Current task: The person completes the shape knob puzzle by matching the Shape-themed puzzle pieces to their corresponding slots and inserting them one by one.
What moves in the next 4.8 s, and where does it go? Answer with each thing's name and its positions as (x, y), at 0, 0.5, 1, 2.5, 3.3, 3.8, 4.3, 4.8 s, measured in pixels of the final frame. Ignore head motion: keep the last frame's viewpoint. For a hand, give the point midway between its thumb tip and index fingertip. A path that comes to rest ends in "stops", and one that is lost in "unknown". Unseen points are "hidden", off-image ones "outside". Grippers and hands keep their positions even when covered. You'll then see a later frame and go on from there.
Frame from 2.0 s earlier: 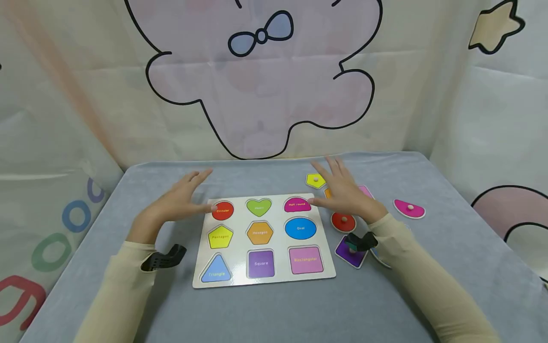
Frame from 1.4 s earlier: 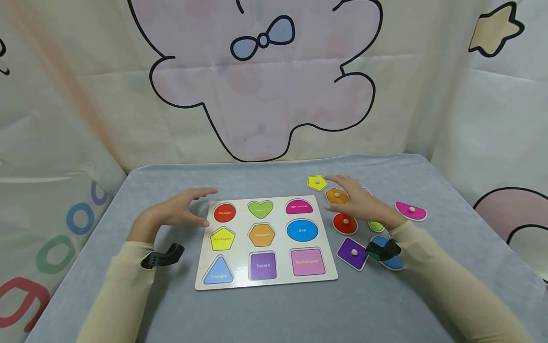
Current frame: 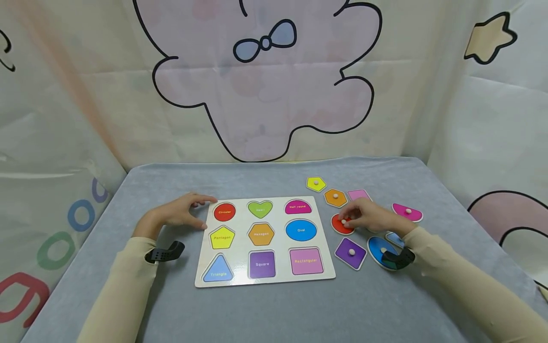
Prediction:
red circle puzzle piece: (342, 224) (341, 220) (332, 213) (282, 201) (267, 203) (258, 205) (245, 208) (233, 209)
right hand: (347, 225) (344, 220) (336, 212) (286, 201) (269, 203) (259, 205) (248, 208) (236, 209)

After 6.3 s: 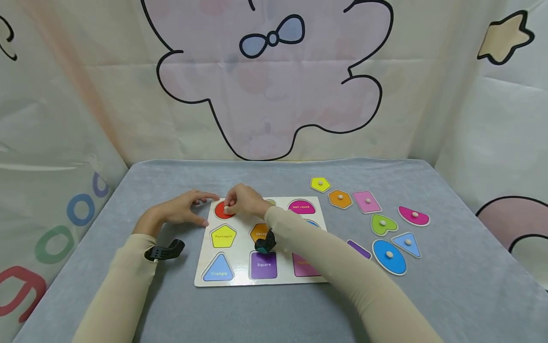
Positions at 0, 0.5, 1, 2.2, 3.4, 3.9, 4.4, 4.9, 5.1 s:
right hand: (228, 211) (226, 211) (226, 208) (257, 207) (321, 208) (337, 209) (348, 211) (361, 213) (367, 214)

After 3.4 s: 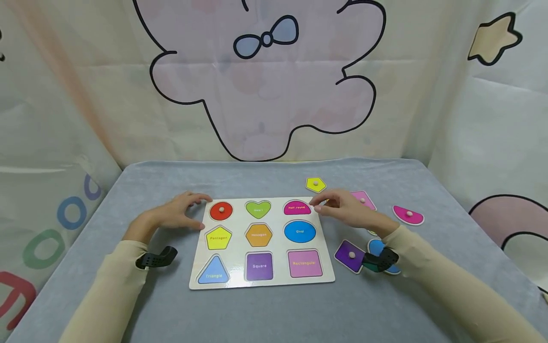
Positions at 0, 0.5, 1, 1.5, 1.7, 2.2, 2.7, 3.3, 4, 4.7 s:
green heart puzzle piece: (378, 226) (378, 226) (378, 226) (378, 226) (378, 226) (378, 226) (378, 224) (377, 223) (370, 218) (357, 212)
right hand: (317, 208) (333, 209) (343, 211) (357, 212) (362, 213) (378, 216) (382, 224) (382, 225) (374, 217) (362, 214)

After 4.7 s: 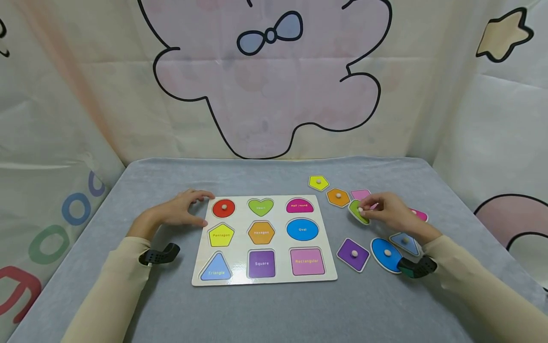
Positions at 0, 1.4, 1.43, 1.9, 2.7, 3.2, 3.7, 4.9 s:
green heart puzzle piece: (360, 212) (318, 200) (317, 200) (306, 199) (283, 202) (267, 205) (262, 206) (260, 207)
right hand: (365, 213) (321, 201) (320, 201) (309, 201) (285, 203) (270, 206) (266, 209) (263, 207)

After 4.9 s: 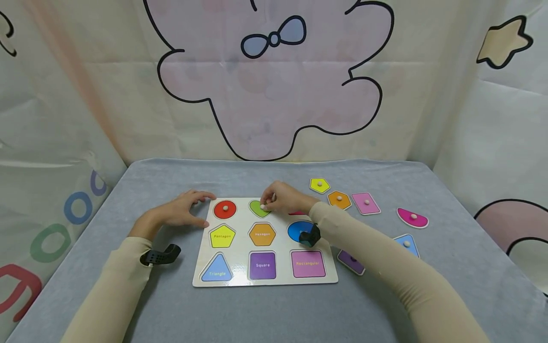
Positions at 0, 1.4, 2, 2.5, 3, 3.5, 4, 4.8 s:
right hand: (265, 209) (266, 208) (278, 208) (304, 209) (332, 210) (362, 209) (395, 209) (418, 217)

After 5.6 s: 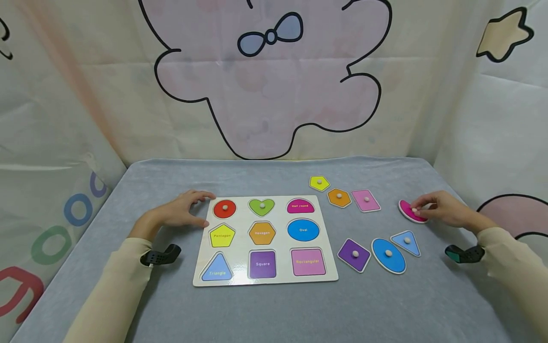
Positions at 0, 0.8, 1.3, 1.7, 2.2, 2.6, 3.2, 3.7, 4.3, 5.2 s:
magenta semicircle puzzle piece: (413, 212) (409, 211) (407, 208) (400, 204) (395, 200) (384, 200) (366, 201) (353, 202) (334, 205) (305, 204)
right hand: (418, 212) (413, 212) (412, 208) (406, 205) (400, 201) (390, 200) (372, 202) (359, 203) (339, 206) (311, 205)

